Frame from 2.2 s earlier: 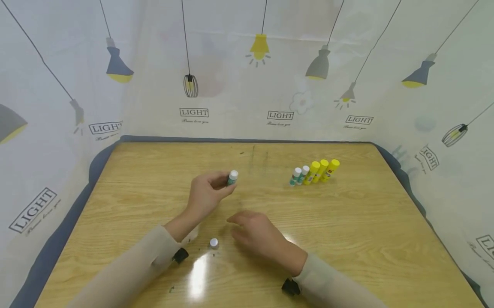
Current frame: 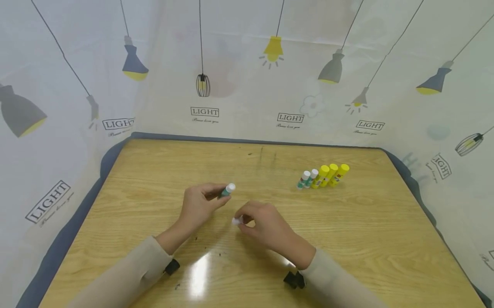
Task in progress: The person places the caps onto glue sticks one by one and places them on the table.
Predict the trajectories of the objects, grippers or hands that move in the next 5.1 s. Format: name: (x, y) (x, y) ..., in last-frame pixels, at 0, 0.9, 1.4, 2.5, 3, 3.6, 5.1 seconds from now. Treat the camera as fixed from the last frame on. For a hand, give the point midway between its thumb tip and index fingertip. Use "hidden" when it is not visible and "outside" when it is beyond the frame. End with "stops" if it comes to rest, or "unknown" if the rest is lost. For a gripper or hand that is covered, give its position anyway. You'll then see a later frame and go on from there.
teal and white glue stick: (228, 191) (232, 201) (231, 203) (233, 202) (234, 202) (235, 203) (294, 181)
small white glue stick cap: (237, 221) (254, 199) (255, 196) (250, 200) (249, 201) (249, 202) hidden
left hand: (232, 190) (237, 200) (237, 200) (238, 200) (239, 200) (241, 201) (234, 194)
right hand: (238, 219) (254, 198) (256, 195) (252, 198) (252, 198) (252, 199) (292, 174)

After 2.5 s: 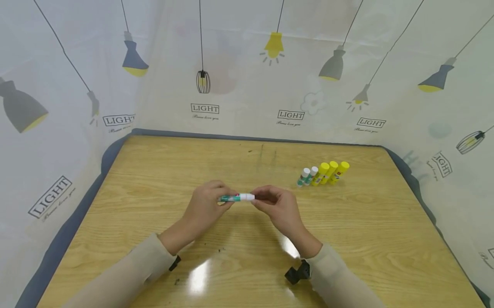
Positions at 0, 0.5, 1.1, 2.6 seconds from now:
teal and white glue stick: (232, 198) (233, 199) (235, 200) (293, 179)
right hand: (252, 195) (251, 195) (251, 196) (292, 172)

